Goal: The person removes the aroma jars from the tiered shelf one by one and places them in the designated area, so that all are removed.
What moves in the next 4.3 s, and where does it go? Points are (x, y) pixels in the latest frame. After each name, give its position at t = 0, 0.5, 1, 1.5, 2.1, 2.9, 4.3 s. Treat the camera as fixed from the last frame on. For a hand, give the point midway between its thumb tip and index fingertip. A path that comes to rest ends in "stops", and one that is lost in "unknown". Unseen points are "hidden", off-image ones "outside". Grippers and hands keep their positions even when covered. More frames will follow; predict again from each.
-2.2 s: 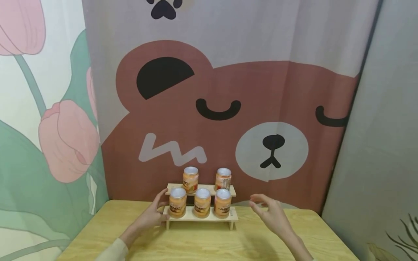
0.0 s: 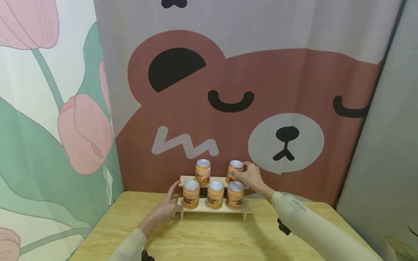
orange aroma jar: (235, 171) (243, 168) (261, 174) (281, 183) (299, 195) (305, 200) (305, 201)
right hand: (238, 169) (245, 167) (262, 172) (284, 182) (302, 192) (308, 197) (278, 168)

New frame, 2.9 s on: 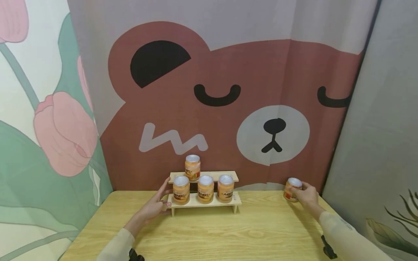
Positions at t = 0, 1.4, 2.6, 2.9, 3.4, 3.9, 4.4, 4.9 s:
orange aroma jar: (193, 167) (193, 167) (193, 167) (192, 167) (192, 168) (197, 164) (216, 160) (236, 162)
right hand: (295, 187) (266, 160) (197, 167) (195, 167) (194, 167) (199, 164) (218, 161) (237, 162)

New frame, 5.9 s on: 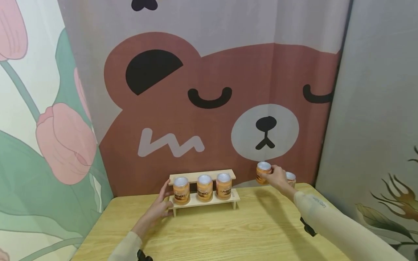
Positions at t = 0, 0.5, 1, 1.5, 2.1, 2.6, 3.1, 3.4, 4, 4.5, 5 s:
orange aroma jar: (263, 173) (270, 181) (270, 184) stops
right hand: (266, 172) (273, 180) (274, 182) (274, 183) (275, 175) (256, 171) (238, 177) (233, 183) (228, 185) stops

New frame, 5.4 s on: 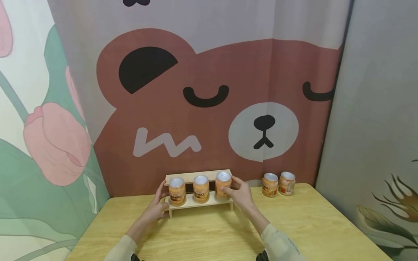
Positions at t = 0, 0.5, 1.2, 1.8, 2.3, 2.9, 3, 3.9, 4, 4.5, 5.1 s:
orange aroma jar: (223, 185) (229, 180) (240, 178) (250, 184) (256, 188) (256, 189) (256, 189) (252, 189) stops
right hand: (227, 182) (233, 178) (245, 176) (255, 182) (259, 185) (259, 186) (260, 186) (252, 173) (248, 174) (221, 186) (205, 190)

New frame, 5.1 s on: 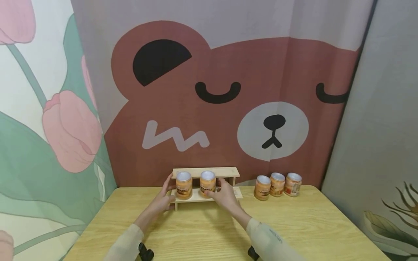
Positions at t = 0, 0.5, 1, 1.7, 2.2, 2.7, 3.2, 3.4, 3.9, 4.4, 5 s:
orange aroma jar: (208, 184) (208, 185) (209, 184) (225, 181) (245, 183) (251, 188) (250, 189) stops
right hand: (212, 186) (210, 183) (211, 183) (229, 180) (248, 183) (255, 187) (254, 188) (255, 187) (255, 187) (260, 191) (231, 176)

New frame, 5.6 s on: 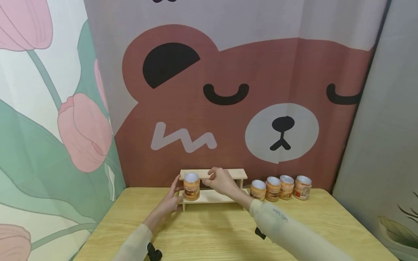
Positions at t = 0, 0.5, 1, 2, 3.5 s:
orange aroma jar: (191, 186) (191, 186) (191, 186) (197, 187) (259, 194)
right hand: (207, 178) (193, 180) (192, 181) (198, 184) (264, 190)

